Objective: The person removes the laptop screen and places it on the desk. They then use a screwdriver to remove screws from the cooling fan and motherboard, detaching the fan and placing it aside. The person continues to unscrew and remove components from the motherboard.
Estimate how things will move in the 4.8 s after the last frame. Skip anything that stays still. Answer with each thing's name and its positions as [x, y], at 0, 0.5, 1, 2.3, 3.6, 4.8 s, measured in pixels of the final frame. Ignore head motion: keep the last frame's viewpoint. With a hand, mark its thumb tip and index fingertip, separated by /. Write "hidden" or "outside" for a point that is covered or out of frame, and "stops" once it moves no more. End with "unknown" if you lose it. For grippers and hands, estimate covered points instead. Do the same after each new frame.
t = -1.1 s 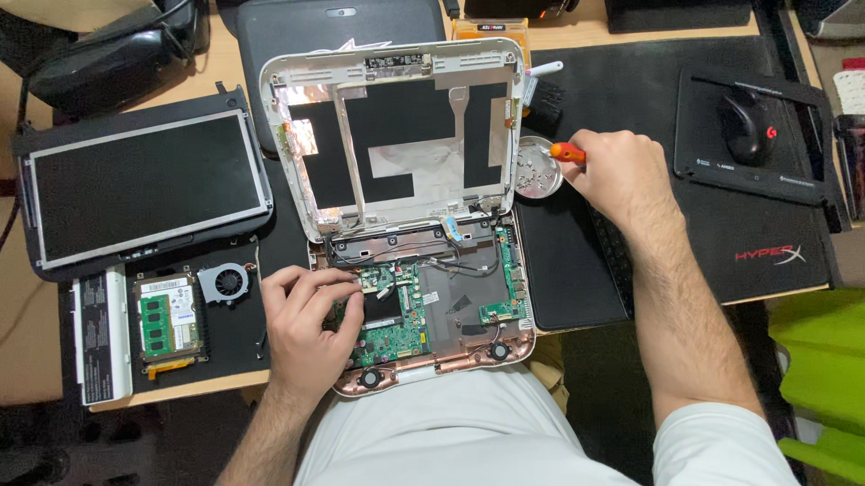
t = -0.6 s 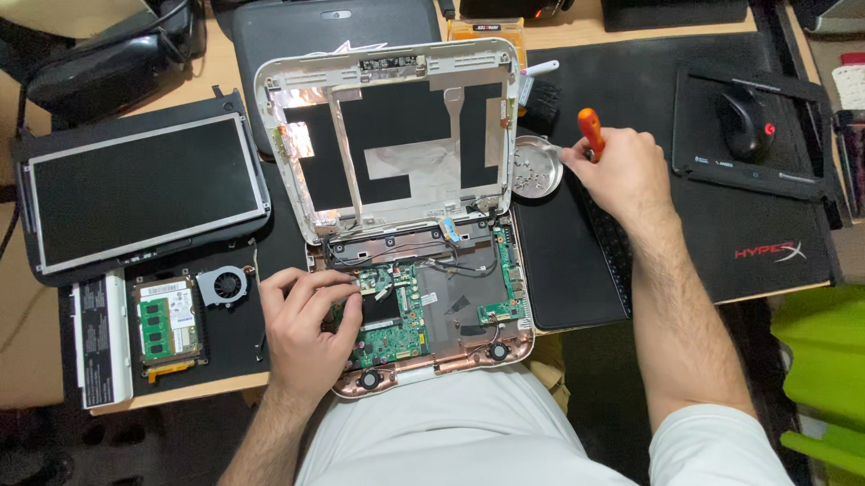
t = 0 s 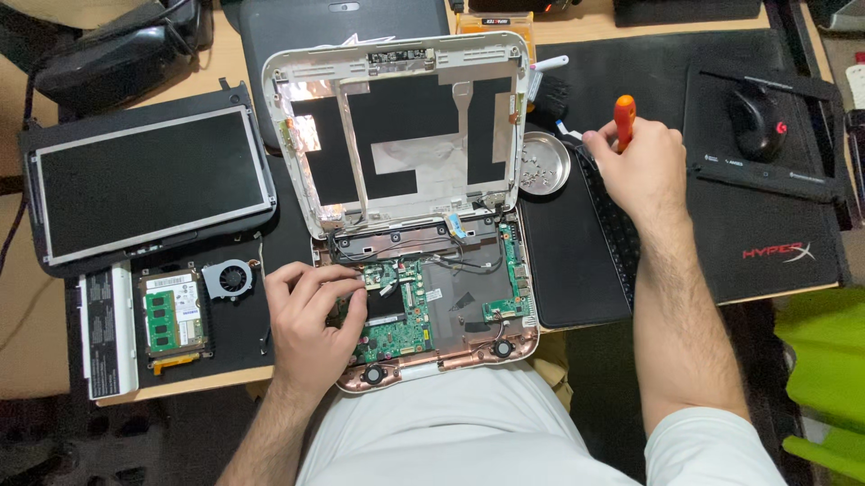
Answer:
orange-red handled screwdriver: [623, 121] [635, 132] [606, 150] [368, 349] [370, 357] hidden
left hand: [359, 284]/[364, 285] [359, 284]/[364, 285] [359, 283]/[361, 289] [361, 390]/[313, 319] stops
right hand: [591, 136]/[597, 142] [616, 143]/[621, 151] [587, 168]/[591, 171] [360, 363]/[358, 343] [360, 367]/[358, 352] [325, 387]/[306, 378]

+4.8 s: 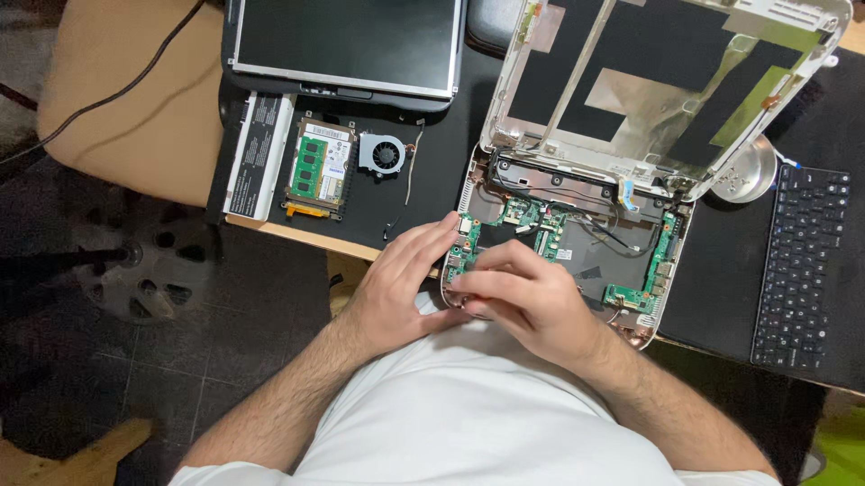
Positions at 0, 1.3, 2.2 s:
right hand: [467, 298]/[454, 283] [477, 301]/[460, 298] [472, 314]/[469, 292]

